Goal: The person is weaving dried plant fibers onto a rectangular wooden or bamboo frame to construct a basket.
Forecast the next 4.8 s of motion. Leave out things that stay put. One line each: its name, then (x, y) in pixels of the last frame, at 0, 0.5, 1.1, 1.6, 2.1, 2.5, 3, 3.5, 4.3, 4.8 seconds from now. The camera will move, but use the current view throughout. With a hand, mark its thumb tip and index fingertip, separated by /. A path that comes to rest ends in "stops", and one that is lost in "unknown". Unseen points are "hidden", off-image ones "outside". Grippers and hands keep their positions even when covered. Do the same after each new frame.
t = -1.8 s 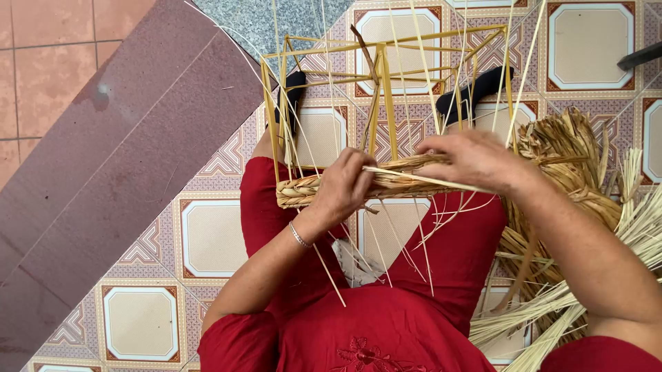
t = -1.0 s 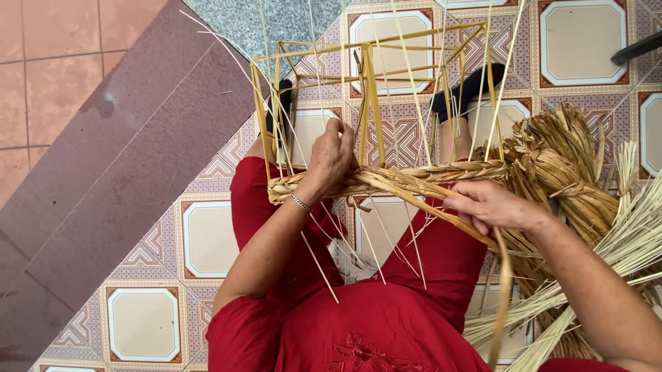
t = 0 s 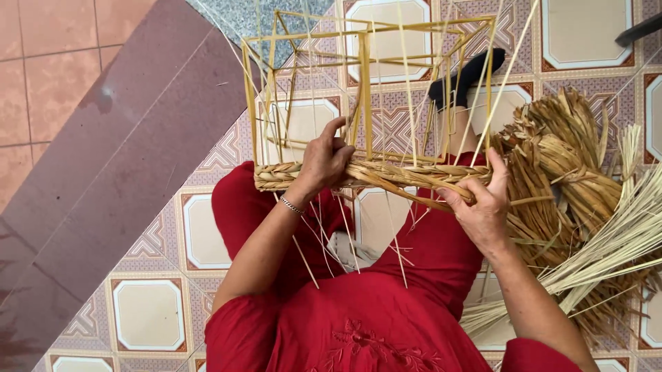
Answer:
flat tan fiber strand: (440, 205) (409, 194) (424, 92) (366, 60) (388, 95) (409, 161) (453, 173) (500, 170) (446, 158) (486, 169)
flat greenish tan fiber strand: hidden hidden hidden hidden hidden (412, 208) (423, 207) (432, 197) (451, 210) (420, 199)
left hand: (349, 147)/(344, 118) (363, 149)/(369, 146) (371, 155)/(368, 148) (369, 148)/(371, 157) (376, 134)/(365, 131) (369, 133)/(365, 131) (370, 144)/(358, 113) (372, 152)/(382, 150) (390, 154)/(384, 160) (382, 166)/(374, 160)
right hand: (439, 193)/(457, 189) (427, 188)/(441, 183) (412, 117)/(416, 119) (385, 126)/(387, 105) (413, 143)/(408, 137) (429, 163)/(428, 185) (504, 164)/(486, 168) (430, 207)/(439, 200) (446, 164)/(459, 172) (401, 167)/(422, 162)

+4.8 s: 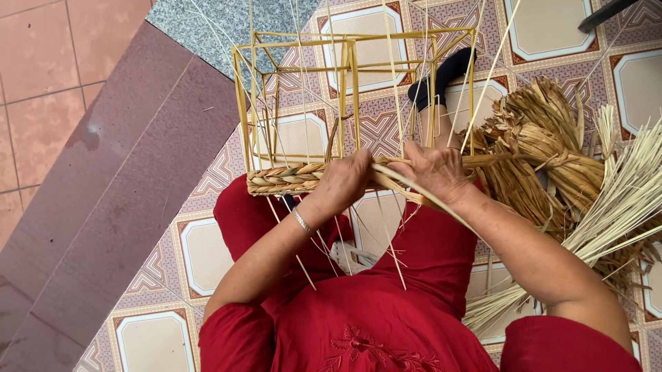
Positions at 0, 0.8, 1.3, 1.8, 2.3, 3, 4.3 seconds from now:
flat tan fiber strand: (476, 160) (420, 169) (509, 143) (501, 159) (411, 174) (484, 189) (494, 169)
flat greenish tan fiber strand: (414, 196) (434, 198) (448, 199) hidden hidden hidden hidden
left hand: (373, 168)/(365, 163) (377, 168)/(392, 159) (399, 187)/(381, 178) (386, 179)/(379, 168) (379, 149)/(374, 110) (384, 158)/(393, 147) (399, 172)/(387, 163)
right hand: (393, 167)/(413, 160) (428, 172)/(433, 167) (429, 147)/(444, 159) (398, 163)/(418, 157) (415, 188)/(424, 174) (441, 198)/(445, 191) (411, 167)/(432, 160)

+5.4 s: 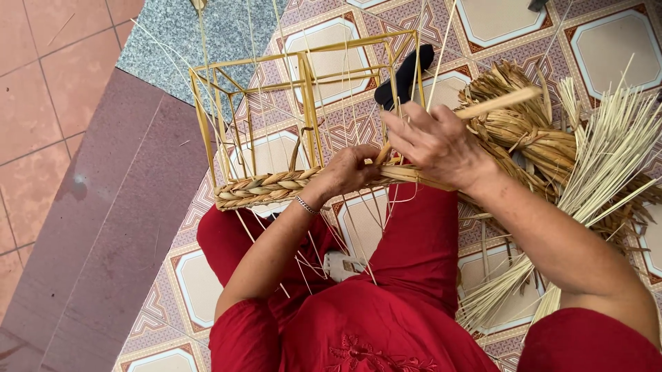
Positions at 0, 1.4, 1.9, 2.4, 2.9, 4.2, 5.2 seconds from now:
yellow rectangular basket frame with braided rim: (316, 126) (305, 123) (306, 125) (313, 138) (308, 143) stops
flat tan fiber strand: (471, 112) (417, 166) (423, 174) (435, 180) (431, 178) (495, 154) (484, 134)
flat greenish tan fiber strand: hidden hidden hidden hidden hidden (463, 192) (415, 186)
left hand: (380, 174)/(385, 167) (367, 146)/(356, 120) (241, 157)/(206, 139) (257, 188)/(224, 168) (393, 185)/(394, 178) (397, 168)/(391, 165) (394, 186)/(387, 178)
right hand: (399, 129)/(401, 128) (397, 178)/(413, 147) (397, 178)/(414, 148) (411, 180)/(426, 160) (423, 201)/(431, 184) (433, 164)/(442, 166) (403, 173)/(423, 162)

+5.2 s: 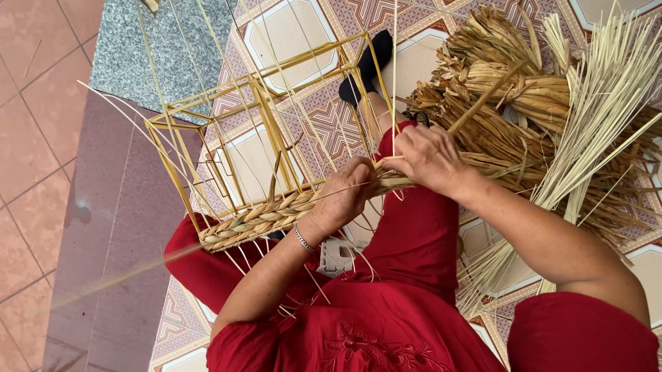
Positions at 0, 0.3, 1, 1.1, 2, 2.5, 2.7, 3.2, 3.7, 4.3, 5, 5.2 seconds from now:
yellow rectangular basket frame with braided rim: (279, 148) (278, 147) (276, 152) (276, 151) (272, 148) (268, 154) (271, 151) (273, 152) (266, 152) (278, 154) (308, 163) (308, 168)
flat tan fiber strand: (465, 116) (414, 175) (415, 179) (421, 182) (421, 181) (416, 182) (425, 184) (445, 76) (369, 106) (352, 117) (402, 128) (465, 143)
flat greenish tan fiber strand: (398, 182) (403, 182) (422, 138) (400, 158) (417, 164) (423, 161) (427, 162) (408, 166) (429, 181) (424, 187) (409, 183) (410, 167)
left hand: (377, 184)/(369, 177) (375, 163)/(366, 161) (392, 187)/(393, 171) (401, 187)/(393, 176) (374, 159)/(374, 156) (364, 153)/(351, 126) (380, 157)/(356, 124) (397, 173)/(392, 143) (402, 179)/(403, 164) (395, 162)/(381, 162) (380, 156)/(367, 166) (378, 156)/(366, 168)
right hand: (387, 167)/(406, 154) (402, 175)/(413, 167) (405, 141)/(413, 139) (412, 145)/(422, 143) (439, 158)/(441, 152) unknown

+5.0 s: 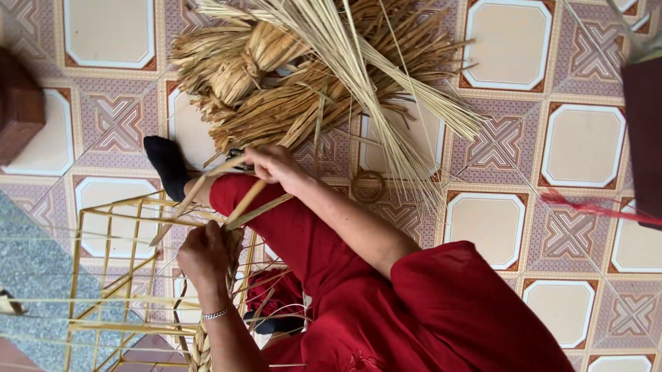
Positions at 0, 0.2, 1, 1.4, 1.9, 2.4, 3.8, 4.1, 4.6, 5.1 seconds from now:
yellow rectangular basket frame with braided rim: (145, 289) (145, 295) (151, 289) (135, 297) (128, 293) (121, 295) (104, 289) (108, 285) (111, 288) (109, 281)
flat tan fiber strand: (202, 186) (266, 144) (276, 143) (268, 156) (259, 167) (268, 158) (268, 166) (267, 162) stops
flat greenish tan fiber strand: (261, 210) (247, 199) (249, 196) (250, 196) (251, 194) (252, 192) (254, 193) (255, 189) stops
bunch of thin pale reeds: (352, 72) (352, 72) (352, 72) (352, 72) (359, 76) (380, 58) (377, 69) stops
left hand: (208, 221)/(212, 233) (205, 224)/(211, 237) (211, 218)/(216, 231) (213, 216)/(215, 226) (214, 214)/(214, 224) (215, 213)/(214, 222) (214, 211)/(212, 220) stops
right hand: (250, 151)/(250, 162) (279, 129)/(276, 126) (391, 129)/(393, 129) (402, 143)/(401, 143) (380, 124)/(390, 115) (408, 96)/(406, 97) (382, 136)/(380, 136) (394, 108)/(392, 109) (390, 95)/(392, 95) (381, 126)/(382, 131)

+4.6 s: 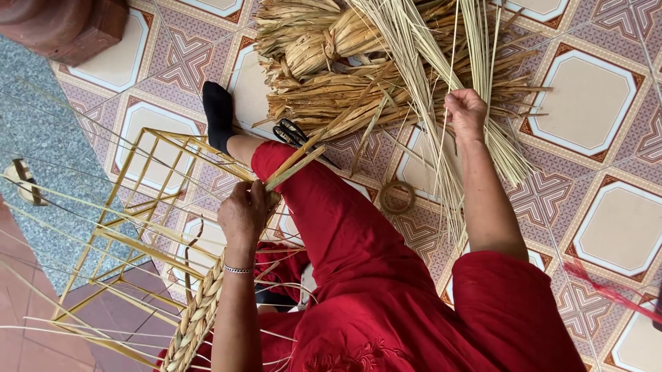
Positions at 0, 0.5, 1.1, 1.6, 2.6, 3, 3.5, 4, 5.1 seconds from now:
small bunch of thin pale reeds: (416, 77) (416, 85) (420, 86) (421, 81) (439, 76) (495, 68) (486, 81) stops
right hand: (447, 97)/(449, 98) (427, 127)/(427, 132) (435, 115)/(435, 109) (453, 72)/(452, 66) (449, 127)/(447, 127) (488, 108)/(488, 102) (435, 132)/(435, 126) (437, 129)/(441, 122) (438, 130)/(439, 128)

